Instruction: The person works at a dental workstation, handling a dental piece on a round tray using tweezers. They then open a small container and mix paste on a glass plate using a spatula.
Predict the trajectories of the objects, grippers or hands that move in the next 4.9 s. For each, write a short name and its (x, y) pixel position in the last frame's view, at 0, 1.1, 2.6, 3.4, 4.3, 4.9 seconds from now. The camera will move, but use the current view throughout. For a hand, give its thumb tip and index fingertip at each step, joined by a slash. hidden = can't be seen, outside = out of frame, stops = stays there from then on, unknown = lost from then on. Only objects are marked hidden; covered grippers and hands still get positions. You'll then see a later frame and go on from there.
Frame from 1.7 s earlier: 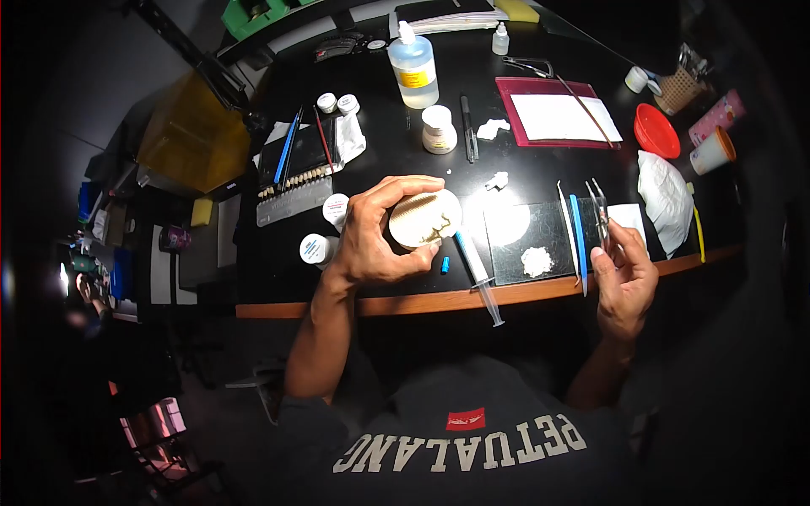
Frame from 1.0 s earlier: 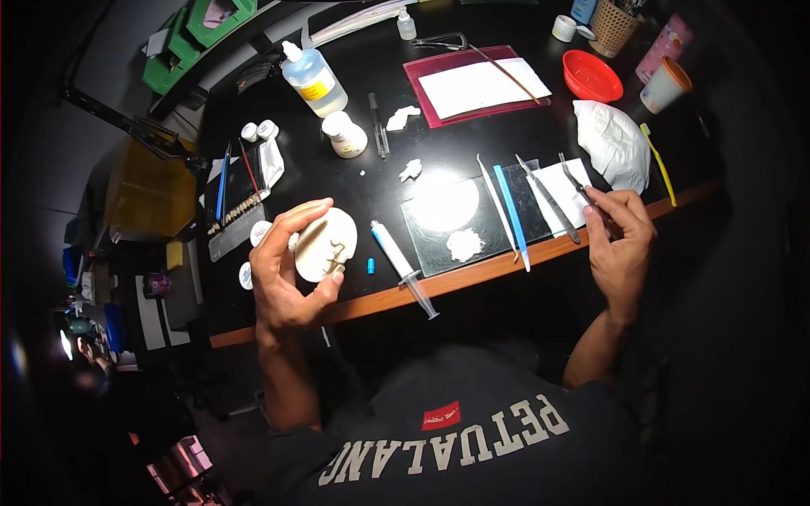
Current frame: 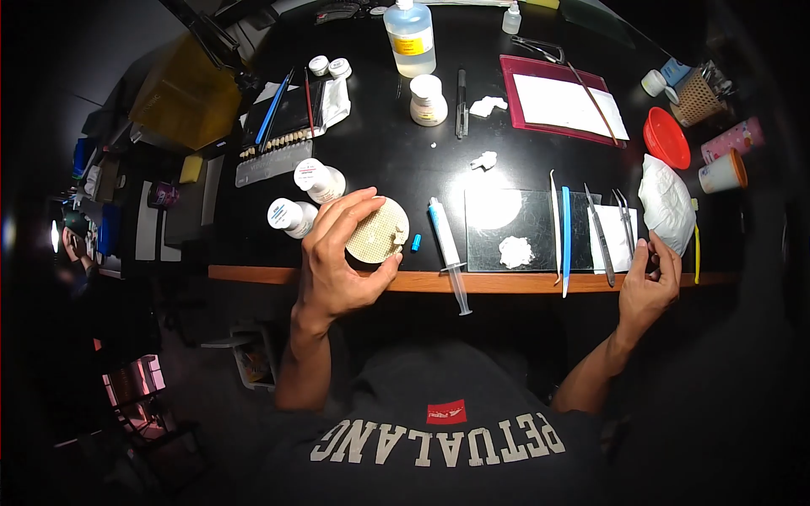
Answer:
white mixing spatula: (557, 225) (555, 223) (589, 262) (580, 266) (576, 226) (489, 175)
small white flip-top jar: (428, 101) (428, 101) (430, 105) (423, 150) stops
left hand: (387, 254)/(382, 201) (340, 279)/(345, 213) (427, 98)/(439, 73) (426, 116)/(415, 129) (423, 112)/(409, 135) (420, 114)/(406, 136)
right hand: (643, 243)/(650, 233) (572, 224)/(558, 223) (588, 255)/(585, 257) (571, 256)/(566, 259) (564, 216)/(556, 214) (467, 171)/(465, 160)

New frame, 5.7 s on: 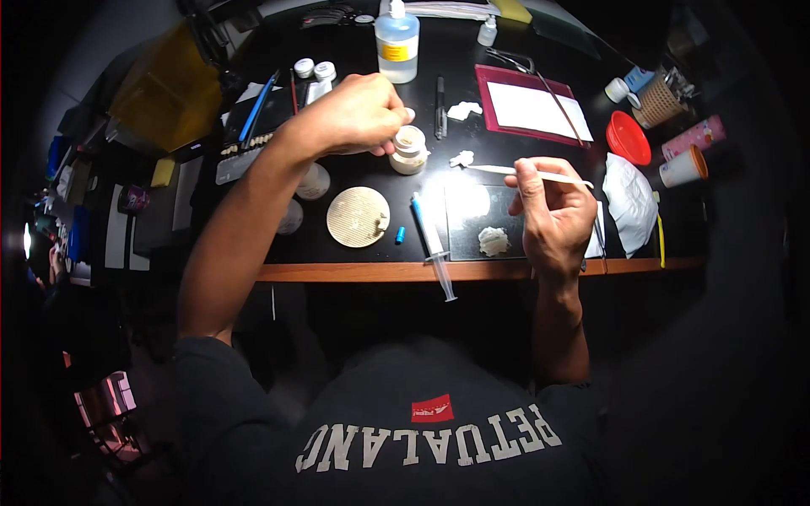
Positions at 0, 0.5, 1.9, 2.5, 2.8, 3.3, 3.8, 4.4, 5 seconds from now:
white mixing spatula: (526, 173) (554, 262) (545, 241) (464, 177) (471, 171) (576, 213) (559, 261) (544, 261) (557, 237)
small white flip-top jar: (409, 151) (410, 150) (411, 150) (406, 152) (406, 153) (412, 144) (479, 159) (475, 165) (471, 172)
left hand: (411, 114)/(392, 134) (410, 115)/(395, 133) (411, 114)/(393, 136) (410, 116)/(391, 136) (408, 116)/(390, 136) (416, 103)/(405, 121) (477, 113)/(470, 127) (480, 121)/(467, 125) (475, 130)/(463, 136)
right hand: (521, 165)/(518, 171) (556, 254)/(555, 257) (546, 238)/(542, 232) (447, 178)/(449, 165) (458, 169)/(459, 159) (581, 207)/(573, 206) (565, 252)/(559, 255) (544, 253)/(541, 253) (569, 237)/(559, 231)

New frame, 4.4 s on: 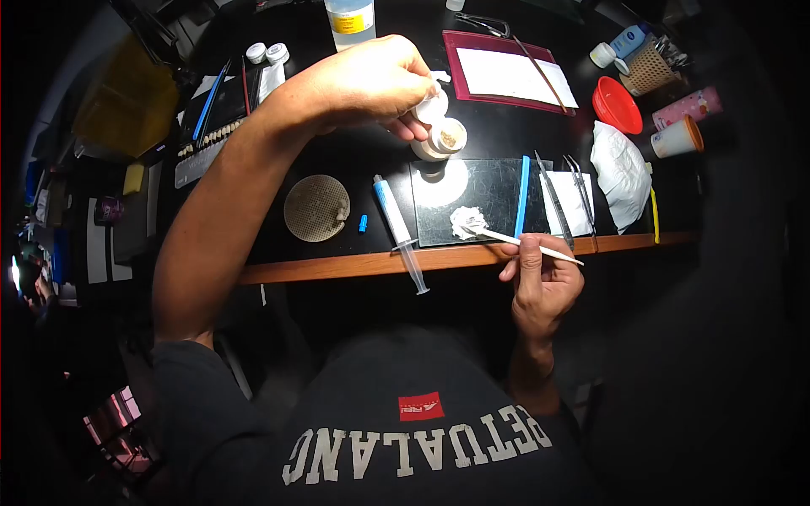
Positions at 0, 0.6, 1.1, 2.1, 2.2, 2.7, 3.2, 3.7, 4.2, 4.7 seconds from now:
white mixing spatula: (526, 245) (540, 220) (513, 180) (531, 205) (523, 208) (513, 201) (511, 193) (524, 169) (518, 178) (526, 178)
small white flip-top jar: (440, 140) (436, 149) (433, 148) (437, 158) stops
left hand: (442, 90)/(430, 96) (437, 100)/(426, 108) (440, 100)/(426, 115) (440, 110)/(430, 122) (439, 110)/(429, 123) (438, 108)/(425, 119) (433, 107)/(422, 118) (433, 106)/(421, 120) (427, 106)/(417, 119) (426, 108)/(417, 121)
right hand: (525, 237)/(522, 236) (554, 219)/(541, 212) (511, 186)/(511, 172) (535, 191)/(527, 199) (529, 192)/(521, 202) (515, 185)/(508, 196) (504, 183)/(498, 198) (528, 174)/(523, 163) (514, 184)/(512, 173) (522, 185)/(520, 173)

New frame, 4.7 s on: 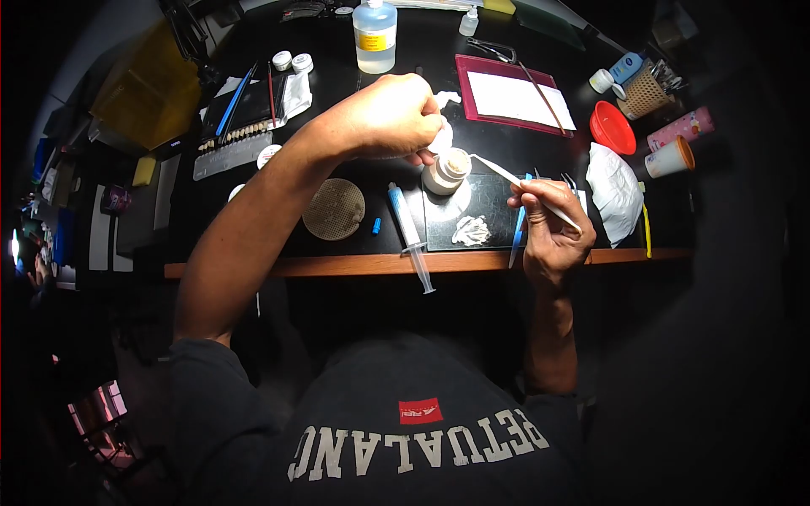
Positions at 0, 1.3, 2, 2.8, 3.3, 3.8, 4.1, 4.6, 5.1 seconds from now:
white mixing spatula: (526, 188) (521, 261) (510, 262) (520, 198) (490, 220) (502, 224) (530, 227) (534, 254) (526, 253)
left hand: (441, 123)/(432, 135) (436, 124)/(427, 128) (433, 124)/(425, 131) (429, 179)/(466, 133) (440, 180)/(450, 149) (443, 177)/(447, 148) stops
right hand: (523, 194)/(521, 184) (526, 256)/(521, 255) (514, 258)/(509, 256) (519, 204)/(521, 191) (485, 227)/(488, 212) (495, 228)/(499, 213) (522, 227)/(525, 220) (538, 248)/(532, 247) (533, 245)/(525, 244)

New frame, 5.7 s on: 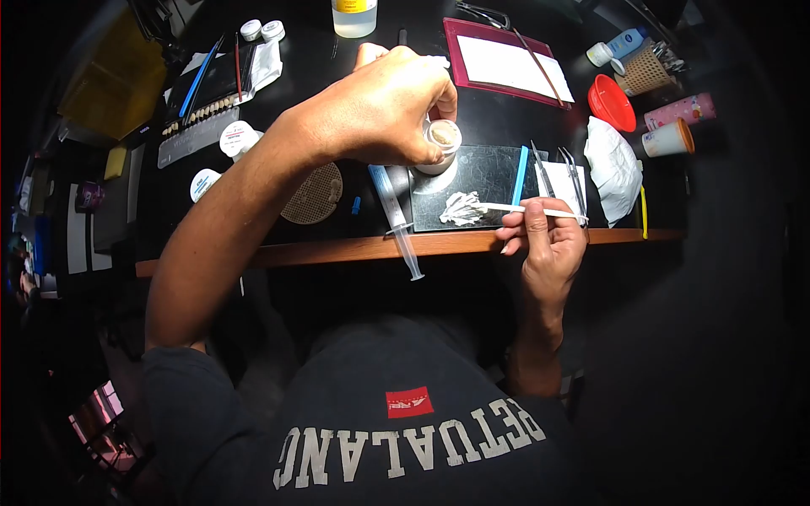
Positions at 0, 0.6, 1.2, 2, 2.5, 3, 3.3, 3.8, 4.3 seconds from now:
white mixing spatula: (529, 210) (508, 217) (530, 193) (529, 198) (538, 239) (515, 246) (506, 245) (532, 238) (503, 234)
right hand: (532, 201)/(523, 203) (517, 206)/(506, 210) (544, 201)/(534, 186) (526, 201)/(526, 189) (548, 231)/(538, 232) (522, 241)/(514, 239) (513, 241)/(504, 237) (539, 230)/(528, 228) (514, 228)/(502, 227)

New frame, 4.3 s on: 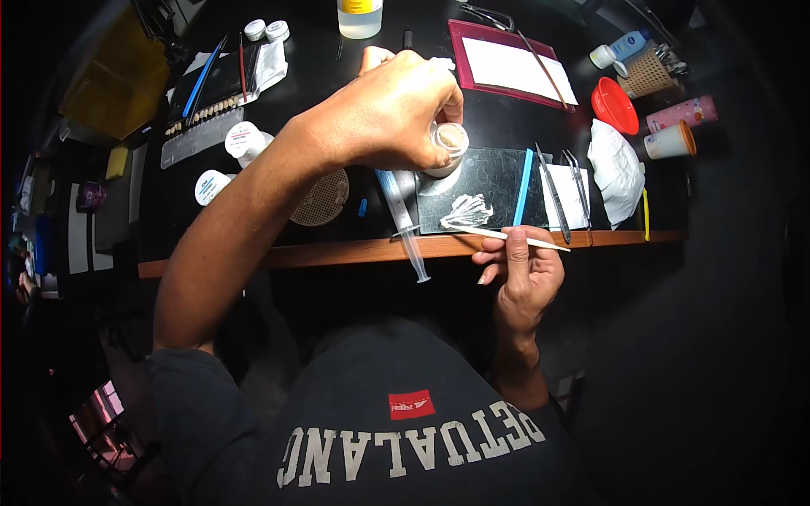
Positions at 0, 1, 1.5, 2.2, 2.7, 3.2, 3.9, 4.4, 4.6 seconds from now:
white mixing spatula: (509, 237) (500, 206) (510, 210) (504, 211) (531, 226) (535, 236) (542, 213) (515, 214) (520, 205)
right hand: (519, 231)/(508, 230) (492, 218)/(498, 200) (499, 221)/(507, 202) (491, 221)/(500, 202) (532, 230)/(533, 219) (538, 229)/(530, 227) (550, 206)/(539, 207) (530, 201)/(517, 207) (529, 194)/(518, 199)

